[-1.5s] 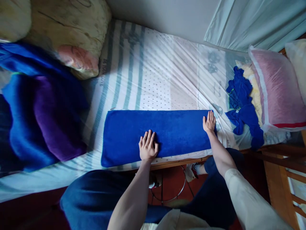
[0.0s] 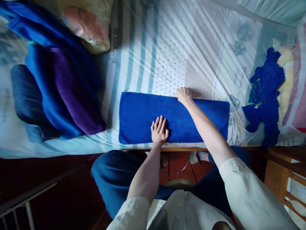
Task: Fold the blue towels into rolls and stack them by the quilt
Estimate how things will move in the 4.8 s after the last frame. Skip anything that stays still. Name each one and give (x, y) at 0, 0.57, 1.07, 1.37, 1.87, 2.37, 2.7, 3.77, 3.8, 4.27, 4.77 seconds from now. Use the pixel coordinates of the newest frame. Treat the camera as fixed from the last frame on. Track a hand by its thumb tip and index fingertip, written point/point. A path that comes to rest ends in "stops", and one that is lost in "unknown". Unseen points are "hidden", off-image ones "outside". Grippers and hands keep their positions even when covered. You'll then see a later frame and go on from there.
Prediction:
blue towel: hidden (172, 135) outside hidden hidden hidden hidden hidden hidden hidden hidden
left hand: (166, 128)/(165, 117) (167, 129)/(167, 120) (185, 144)/(182, 149) (183, 146)/(184, 143) (177, 182)/(179, 170) (202, 207)/(199, 186) (203, 218)/(196, 195) outside unknown

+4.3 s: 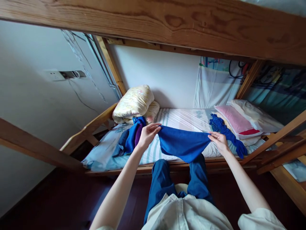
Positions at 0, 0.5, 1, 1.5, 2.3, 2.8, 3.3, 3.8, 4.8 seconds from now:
blue towel: (185, 143) (177, 147) (177, 145) (177, 144) (179, 142) (179, 142) (179, 146) (178, 147) hidden
left hand: (162, 127)/(161, 125) (158, 128)/(156, 127) (153, 138)/(152, 138) (165, 124)/(162, 126) (165, 153)/(166, 152) (165, 154)/(166, 154) (164, 158)/(164, 159) (162, 150)/(161, 153) (161, 150)/(161, 152)
right hand: (207, 136)/(207, 133) (201, 135)/(202, 132) (200, 143)/(201, 140) (192, 128)/(193, 127) (189, 153)/(188, 152) (190, 154)/(190, 155) (192, 156)/(192, 156) (188, 150)/(188, 150) unknown

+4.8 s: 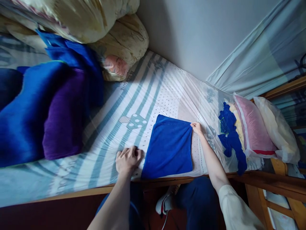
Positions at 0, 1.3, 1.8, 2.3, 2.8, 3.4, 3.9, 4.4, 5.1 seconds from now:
blue towel: hidden (170, 149) (170, 148) (170, 144) (169, 141) (167, 139) (168, 140) (167, 138) (170, 138)
left hand: (138, 150)/(137, 153) (162, 121)/(158, 123) (160, 115)/(157, 117) (159, 115)/(159, 114) (158, 114)/(158, 111) (160, 113)/(158, 111) (169, 128)/(167, 120) (164, 142)/(163, 132) (163, 142)/(164, 132)

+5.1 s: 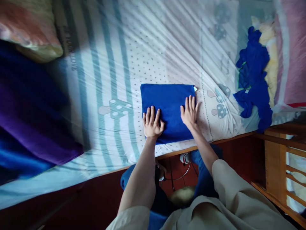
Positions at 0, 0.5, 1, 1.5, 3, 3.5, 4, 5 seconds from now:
blue towel: (170, 112) (170, 112) (170, 112) (170, 112) (170, 112) (175, 118) stops
left hand: (164, 119)/(161, 107) (165, 119)/(162, 107) (165, 119)/(161, 107) (167, 121)/(165, 109) (151, 145)/(147, 145) (155, 151)/(158, 147) (157, 139)/(155, 135) (153, 138)/(154, 139)
right hand: (182, 107)/(187, 96) (174, 92)/(176, 80) (176, 119)/(179, 107) (191, 123)/(195, 113) unknown

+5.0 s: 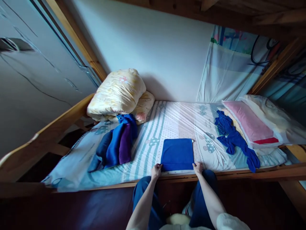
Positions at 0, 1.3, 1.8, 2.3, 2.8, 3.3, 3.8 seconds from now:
left hand: (162, 164)/(162, 166) (163, 172)/(168, 167) (161, 170)/(163, 166) unknown
right hand: (193, 163)/(193, 166) (191, 167)/(187, 166) (191, 166)/(189, 164) (191, 161)/(191, 161) (191, 161)/(191, 160) (190, 170)/(186, 162) (191, 166)/(187, 162)

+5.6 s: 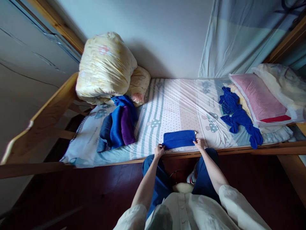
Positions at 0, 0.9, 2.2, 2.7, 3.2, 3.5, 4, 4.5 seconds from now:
blue towel: (180, 139) (180, 139) (179, 142) (180, 142) (180, 140) (175, 138) (149, 145) (133, 129)
right hand: (194, 141)/(195, 141) (192, 143)/(189, 138) (192, 140)/(194, 142) (194, 141)/(196, 141) (191, 142)/(191, 135) (172, 141)/(172, 129) (138, 140)/(144, 137) (113, 132)/(122, 127)

